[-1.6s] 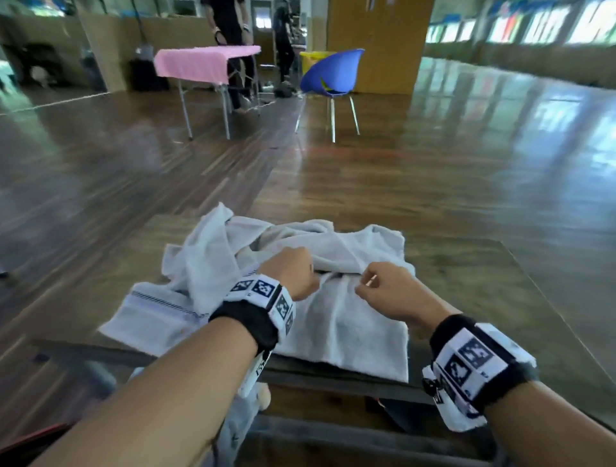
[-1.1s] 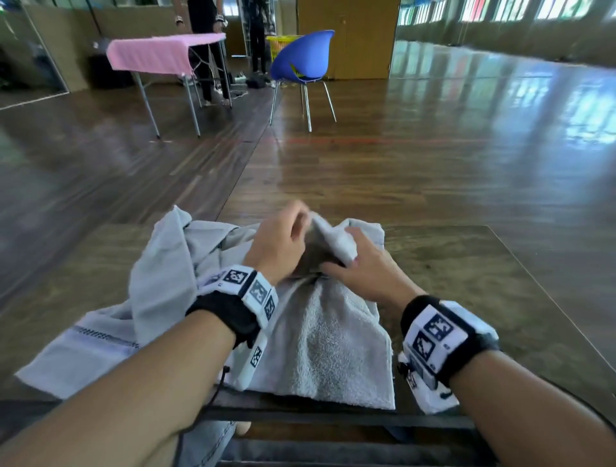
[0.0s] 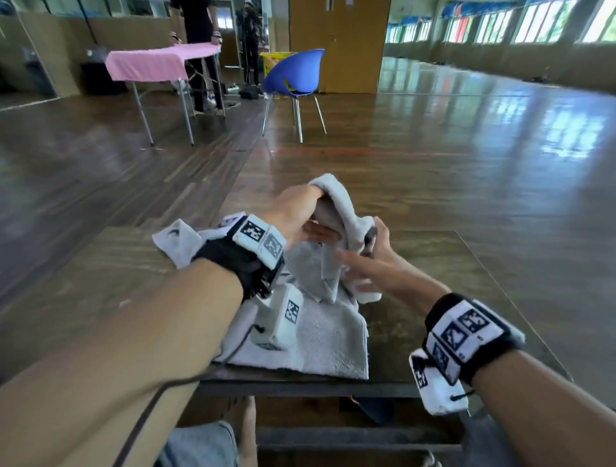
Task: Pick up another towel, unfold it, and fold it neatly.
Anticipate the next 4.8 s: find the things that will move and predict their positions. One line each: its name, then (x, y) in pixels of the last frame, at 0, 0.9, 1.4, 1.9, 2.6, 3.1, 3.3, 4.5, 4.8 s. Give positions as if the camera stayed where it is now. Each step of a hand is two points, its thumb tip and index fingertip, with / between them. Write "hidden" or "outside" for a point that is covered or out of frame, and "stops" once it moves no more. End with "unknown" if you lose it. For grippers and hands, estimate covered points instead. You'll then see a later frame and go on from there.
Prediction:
small grey towel with checkered stripe: (337, 231) (380, 224) (370, 239) (365, 254) (378, 253) (397, 246) (401, 258) (413, 162) (413, 185)
left hand: (323, 195)/(333, 212) (360, 217)/(369, 229) (364, 220)/(373, 235) (350, 217)/(332, 219) (374, 229)/(368, 243) (336, 231)/(332, 245) (346, 225)/(342, 243) (375, 136)/(370, 151) (373, 152)/(371, 155)
right hand: (331, 252)/(377, 215) (396, 231)/(417, 199) (394, 248)/(387, 243) (417, 235)/(428, 222) (379, 248)/(383, 234) (467, 224)/(463, 226) (470, 255)/(465, 256) (474, 145)/(478, 142) (482, 163)/(483, 158)

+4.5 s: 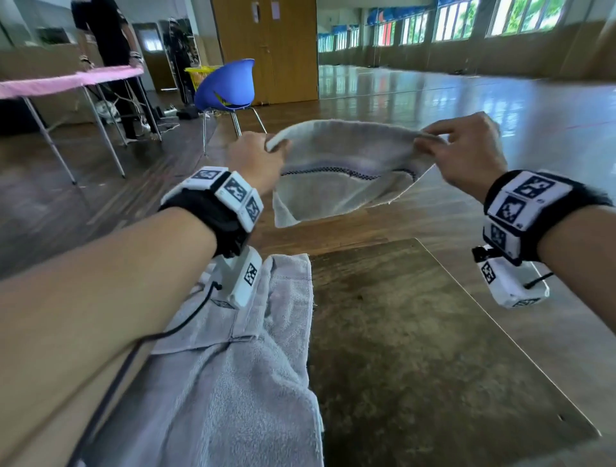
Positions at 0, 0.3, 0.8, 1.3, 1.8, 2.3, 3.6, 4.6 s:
small grey towel with checkered stripe: (345, 168) (351, 198) (355, 221) (360, 269) (366, 344) (366, 444) (371, 365) (375, 360)
left hand: (287, 141)/(284, 163) (291, 163)/(291, 166) (300, 205)/(293, 227) (297, 277)/(277, 291) (275, 377)/(243, 394) outside (362, 346)/(354, 308) (365, 344)/(353, 307)
right hand: (415, 136)/(419, 133) (428, 157)/(429, 151) (437, 189)/(437, 185) (439, 275)/(451, 282) (480, 377)/(492, 394) outside (381, 274)/(385, 265) (402, 249)/(420, 249)

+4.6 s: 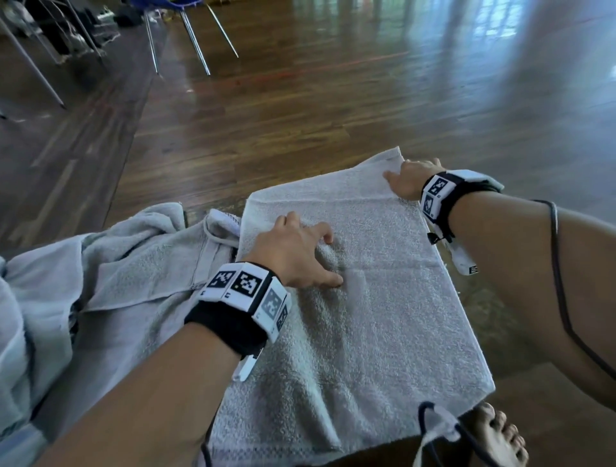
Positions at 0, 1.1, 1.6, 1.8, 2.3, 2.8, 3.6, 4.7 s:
small grey towel with checkered stripe: (356, 294) (342, 324) (341, 336) (348, 360) (368, 307) (339, 318) (363, 398) (364, 305)
left hand: (344, 280)/(331, 241) (285, 307)/(263, 308) outside/(207, 466) (229, 452)/(214, 457) (170, 319)/(218, 274) (109, 224)/(145, 271) (218, 444)/(224, 444) (343, 220)/(347, 218)
right hand: (387, 172)/(407, 171) (449, 308)/(467, 319) (444, 418)/(439, 421) (477, 400)/(496, 435) (567, 353)/(528, 307) (582, 314)/(596, 296) (545, 386)/(544, 413) (400, 218)/(403, 216)

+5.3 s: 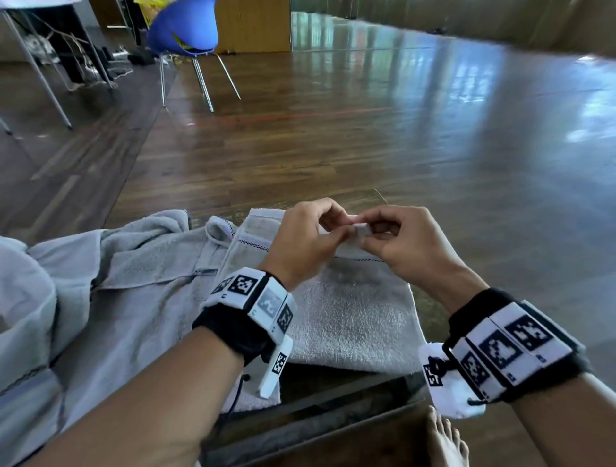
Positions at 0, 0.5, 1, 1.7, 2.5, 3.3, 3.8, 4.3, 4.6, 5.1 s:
left hand: (357, 228)/(350, 227) (355, 245)/(352, 239) (369, 217)/(360, 218) (351, 211)/(346, 212) (358, 212)/(354, 212) (345, 256)/(340, 238) (344, 246)/(337, 245) (290, 234)/(284, 241) (270, 227)/(268, 234) (245, 210)/(251, 210)
right hand: (353, 239)/(350, 224) (370, 224)/(357, 212) (368, 223)/(368, 215) (354, 221)/(355, 214) (345, 218)/(354, 216) (377, 214)/(382, 211) (368, 215)/(372, 212) (411, 202)/(416, 202) (417, 207)/(421, 206) (428, 208)/(433, 208)

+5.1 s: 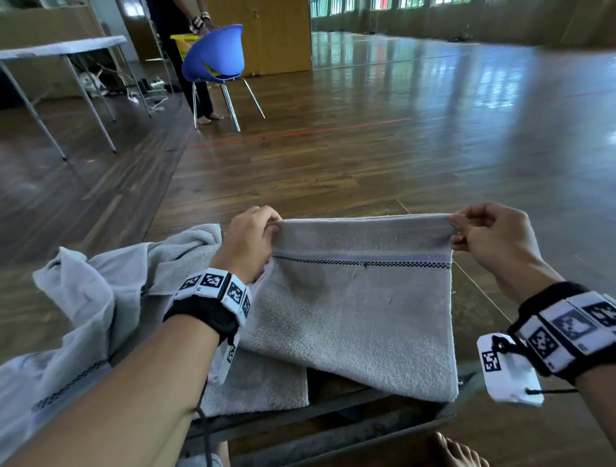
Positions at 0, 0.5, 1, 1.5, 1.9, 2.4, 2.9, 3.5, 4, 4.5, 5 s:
small grey towel with checkered stripe: (358, 299) (369, 171) (379, 317) (373, 298) (371, 302) (385, 216) (376, 266) (377, 268) (386, 294) stops
left hand: (273, 223)/(279, 223) (250, 66)/(241, 76) (292, 292)/(276, 306) (293, 254)/(286, 264) (295, 262)/(290, 269) (291, 203)/(298, 193) (299, 270)/(281, 282) (296, 272)/(287, 272) (373, 286)/(356, 285) (387, 307)/(377, 268) (367, 314)/(342, 258)
right hand: (448, 218)/(453, 218) (526, 75)/(540, 66) (503, 309)/(508, 312) (449, 258)/(452, 266) (434, 268)/(437, 272) (497, 208)/(485, 197) (459, 281)/(475, 290) (469, 291)/(483, 292) (413, 285)/(419, 291) (386, 313)/(390, 273) (404, 317)/(432, 265)

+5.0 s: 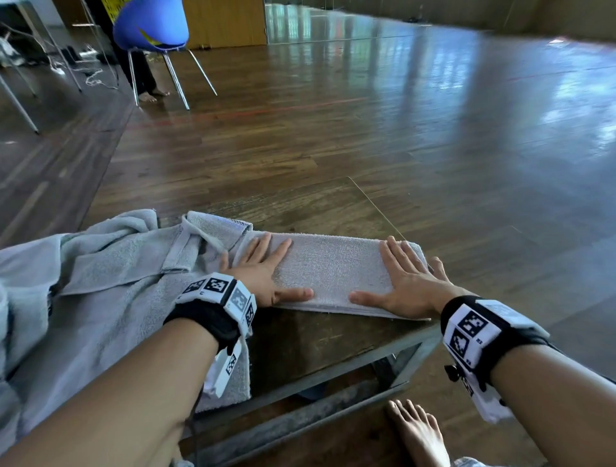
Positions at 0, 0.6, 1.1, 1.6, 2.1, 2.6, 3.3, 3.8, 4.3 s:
small grey towel with checkered stripe: (332, 272) (329, 267) (327, 264) (326, 258) (326, 236) (314, 284) (317, 278) (321, 267) (318, 254)
left hand: (314, 296)/(290, 239) (306, 263)/(293, 239) (295, 267)/(291, 248) (276, 297)/(304, 283) (296, 224)/(292, 236) (279, 247)/(258, 265) (291, 250)/(272, 256) (326, 267)/(308, 260) (359, 271)/(348, 267)
right hand: (350, 295)/(380, 242) (335, 277)/(349, 253) (352, 265)/(352, 242) (389, 291)/(354, 260) (365, 316)/(347, 263) (340, 267)/(345, 275) (342, 255)/(358, 234) (352, 255)/(367, 271) (360, 274)/(362, 277)

